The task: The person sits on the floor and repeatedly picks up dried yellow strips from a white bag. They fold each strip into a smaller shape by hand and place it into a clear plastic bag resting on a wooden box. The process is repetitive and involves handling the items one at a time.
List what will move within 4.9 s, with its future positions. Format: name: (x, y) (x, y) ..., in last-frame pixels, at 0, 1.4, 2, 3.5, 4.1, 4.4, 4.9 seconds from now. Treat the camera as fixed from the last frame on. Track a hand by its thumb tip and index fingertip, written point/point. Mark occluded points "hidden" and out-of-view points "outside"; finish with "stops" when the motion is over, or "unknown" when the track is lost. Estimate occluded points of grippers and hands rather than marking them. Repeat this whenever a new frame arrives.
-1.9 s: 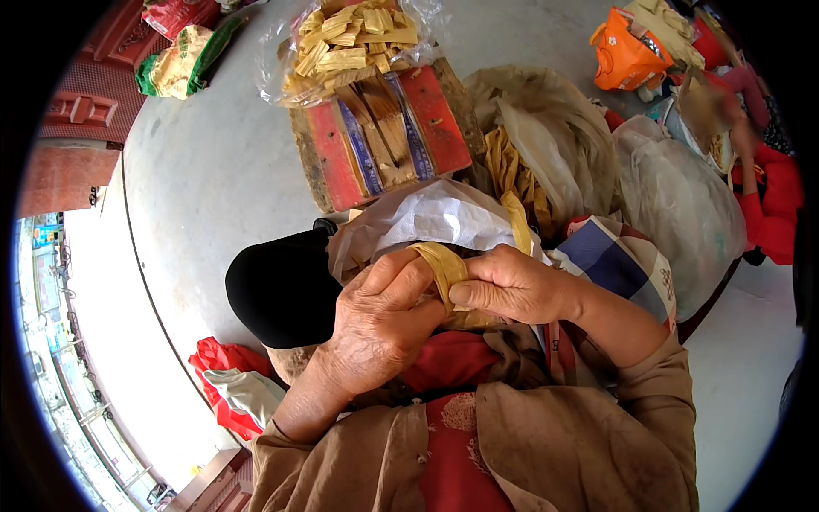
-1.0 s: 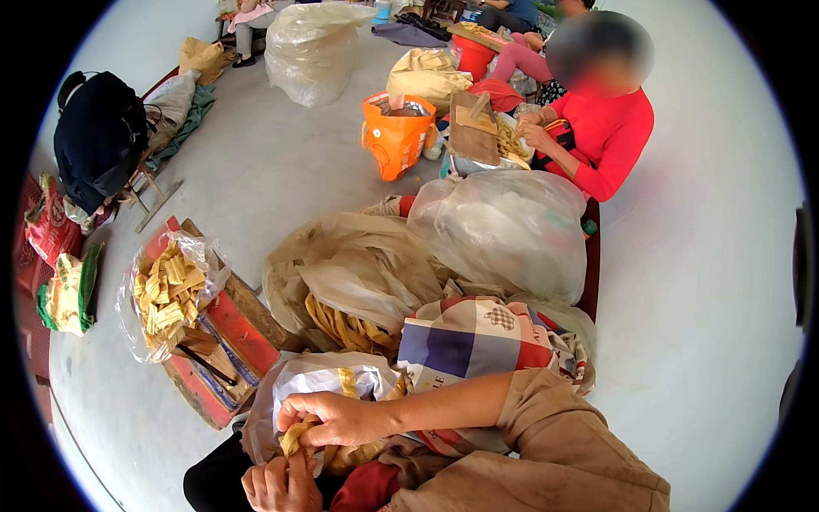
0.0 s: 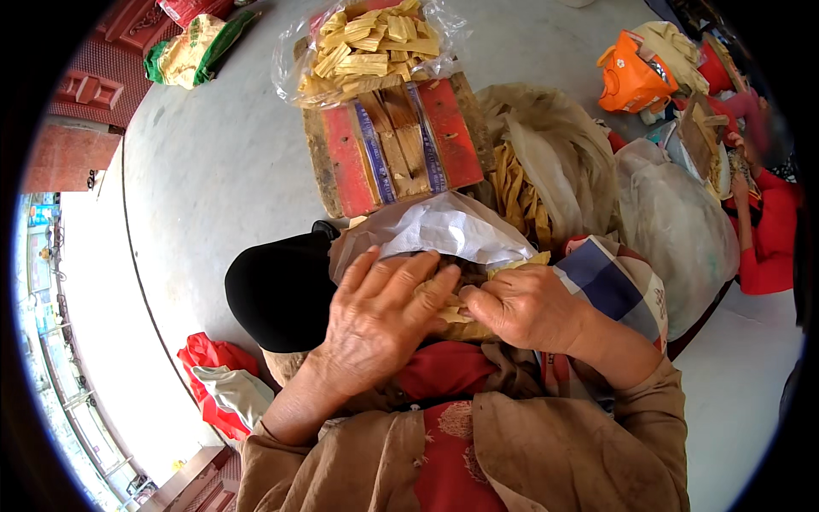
yellow tofu skin strip: (457, 307) (441, 279) (448, 273) (444, 275) (434, 212) (422, 134) (436, 275)
left hand: (428, 309)/(434, 268) (402, 273)/(418, 304) (435, 323)/(446, 307) (395, 276)/(395, 264) (388, 234)/(390, 216) (357, 163)/(358, 151) (423, 263)/(433, 285)
right hand: (475, 307)/(483, 301) (470, 258)/(460, 245) (453, 298)/(448, 307) (479, 292)/(486, 284) (475, 214)/(481, 208) (457, 131)/(460, 130) (464, 252)/(449, 242)

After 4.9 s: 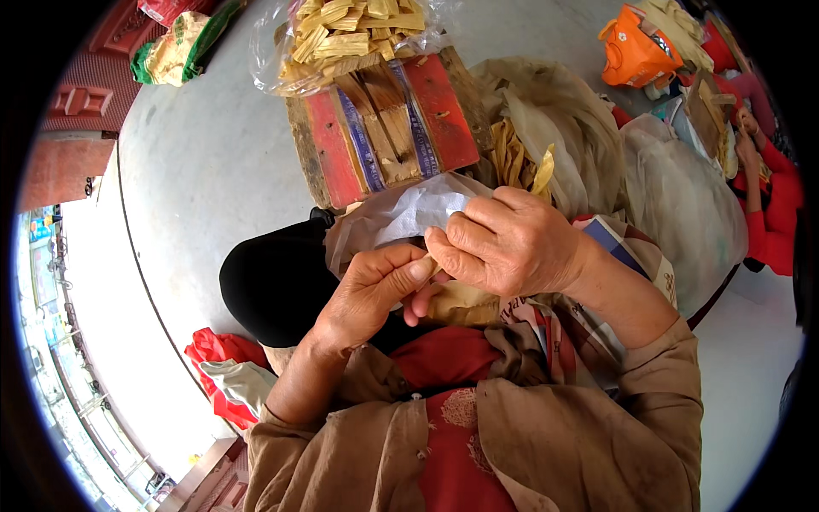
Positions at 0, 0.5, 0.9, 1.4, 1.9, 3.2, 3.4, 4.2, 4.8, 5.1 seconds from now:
yellow tofu skin strip: (433, 265) (407, 274) (444, 275) (455, 270) (453, 255) (451, 295) (458, 317) (413, 113) outside hidden
left hand: (418, 254)/(430, 275) (414, 345)/(425, 326) (431, 326)/(440, 311) (432, 287)/(434, 277) (438, 290)/(441, 278) (436, 303)/(434, 260) (431, 339)/(434, 326) (342, 145)/(340, 137) (373, 234)/(370, 218) (338, 245)/(333, 241)
right hand: (463, 239)/(445, 230) (444, 292)/(440, 299) (455, 296)/(444, 303) (471, 272)/(460, 279) (455, 263)/(435, 218) (477, 289)/(475, 277) (479, 331)/(487, 324) (430, 98)/(440, 97) outside (534, 73)/(526, 64)

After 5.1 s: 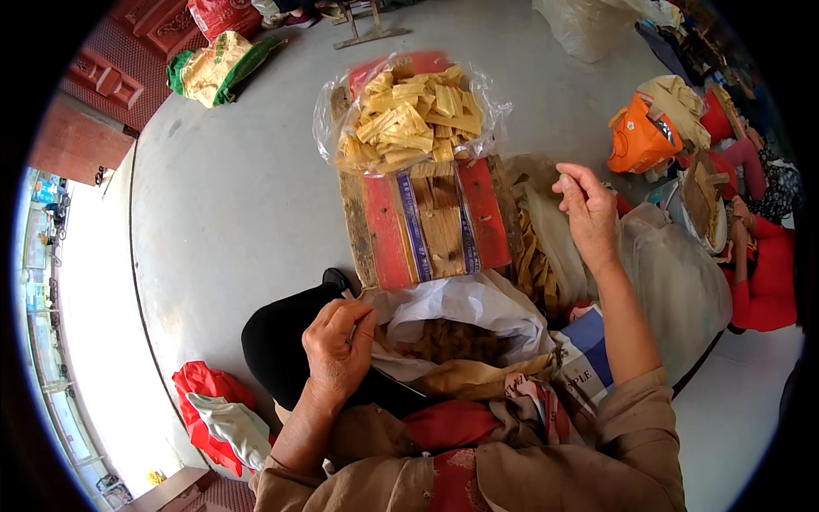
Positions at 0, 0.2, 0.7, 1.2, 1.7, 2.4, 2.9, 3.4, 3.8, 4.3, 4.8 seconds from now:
long yellow tofu skin strip: hidden hidden hidden hidden (518, 249) (557, 255) (742, 255) (586, 422) (577, 330) (515, 355) (480, 403)
left hand: (374, 318)/(371, 314) (422, 365)/(420, 356) (457, 407)/(470, 396) (469, 406)/(467, 401) (465, 396)/(461, 392) (474, 390)/(477, 378) (473, 367)/(479, 358) (572, 448)/(587, 408) (447, 435)/(446, 434) (460, 409)/(468, 416) (481, 487)/(491, 458)
right hand: (561, 180)/(554, 170) (548, 268)/(543, 266) (480, 363)/(466, 327) (480, 335)/(471, 316) (517, 258)/(524, 256) (568, 218)/(570, 230) (766, 277)/(737, 279) (602, 444)/(605, 430) (677, 237)/(668, 242) (521, 373)/(516, 325) (500, 414)/(489, 413)

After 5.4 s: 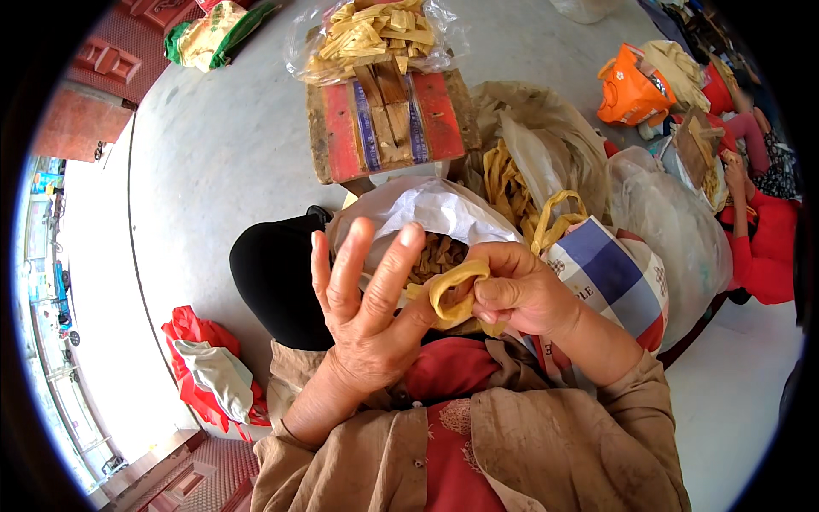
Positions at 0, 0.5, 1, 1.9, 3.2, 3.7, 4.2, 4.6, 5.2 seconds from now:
long yellow tofu skin strip: (458, 291) (481, 257) (478, 256) (456, 309) (402, 104) (449, 215) (373, 255) (449, 273) (450, 260)
left hand: (427, 291)/(433, 279) (457, 313)/(462, 292) (457, 294)/(450, 278) (397, 299)/(400, 315) (359, 120)/(358, 122) (391, 212)/(389, 197) (334, 326)/(368, 298) (431, 320)/(437, 306) (412, 298)/(422, 283)
right hand: (471, 284)/(457, 286) (490, 267)/(476, 227) (481, 247)/(462, 209) (487, 315)/(489, 306) (437, 104)/(444, 100) (476, 204)/(458, 189) (443, 265)/(442, 257) (437, 290)/(436, 298) (445, 273)/(440, 257)

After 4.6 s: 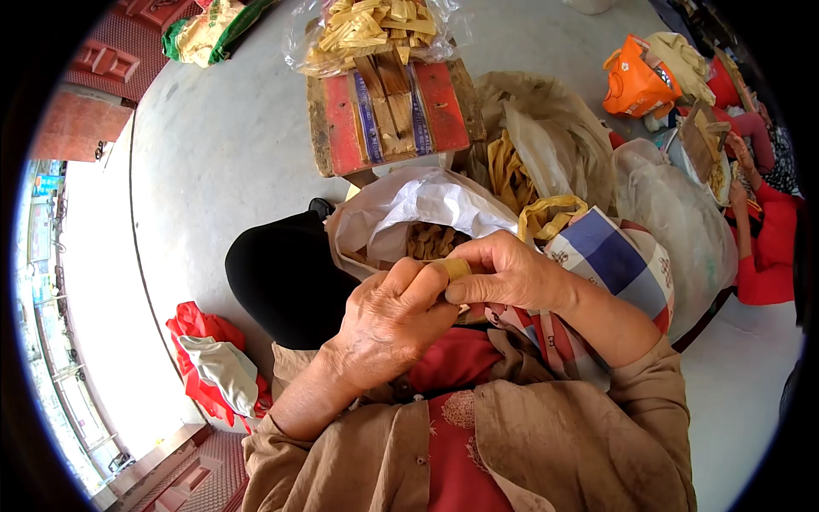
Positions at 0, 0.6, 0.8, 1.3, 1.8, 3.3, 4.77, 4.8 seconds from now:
long yellow tofu skin strip: (453, 269) (454, 256) (455, 255) (441, 298) (439, 282) (454, 229) (457, 257) (457, 259)
left hand: (435, 316)/(441, 303) (415, 295)/(425, 280) (437, 285)/(432, 277) (399, 281)/(404, 294) (348, 252)/(370, 265) (389, 208)/(394, 201) (417, 281)/(422, 267) (430, 288)/(435, 276)
right hand: (441, 288)/(440, 295) (449, 269)/(443, 253) (451, 264)/(433, 226) (467, 271)/(442, 248) (480, 296)/(487, 283) (481, 208)/(472, 196) (455, 266)/(446, 249) (454, 262)/(446, 243)

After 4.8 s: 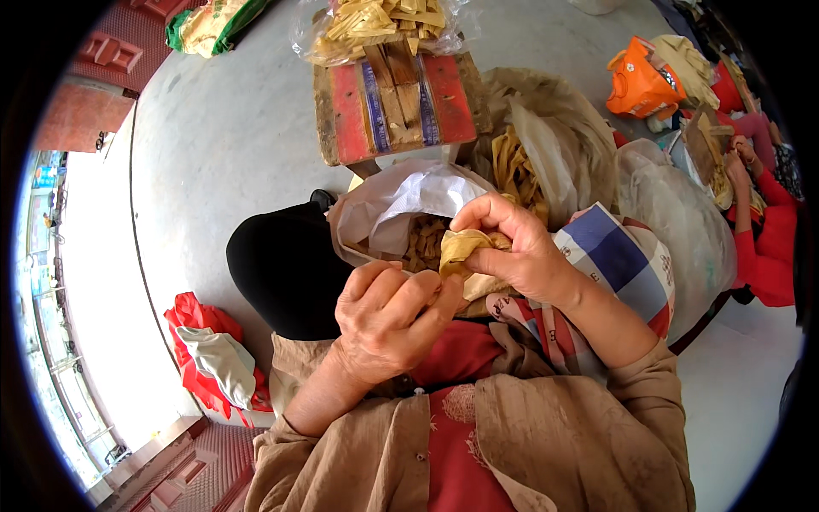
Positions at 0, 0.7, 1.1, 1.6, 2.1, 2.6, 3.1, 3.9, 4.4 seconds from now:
long yellow tofu skin strip: (463, 250) (460, 265) (468, 289) (451, 247) (474, 93) (434, 229) (440, 252) (456, 254) (444, 278)
left hand: (436, 279)/(441, 266) (400, 256)/(404, 257) (446, 308)/(451, 282) (413, 263)/(415, 247) (347, 135)/(347, 130) (410, 241)/(431, 272) (443, 302)/(442, 284) (418, 258)/(414, 250) (406, 265)/(407, 276)
right hand: (461, 253)/(452, 234) (489, 271)/(485, 248) (482, 295)/(494, 293) (484, 251)/(499, 242) (486, 110)/(497, 108) (462, 219)/(456, 203) (444, 277)/(448, 298) (464, 259)/(448, 235) (476, 262)/(453, 226)

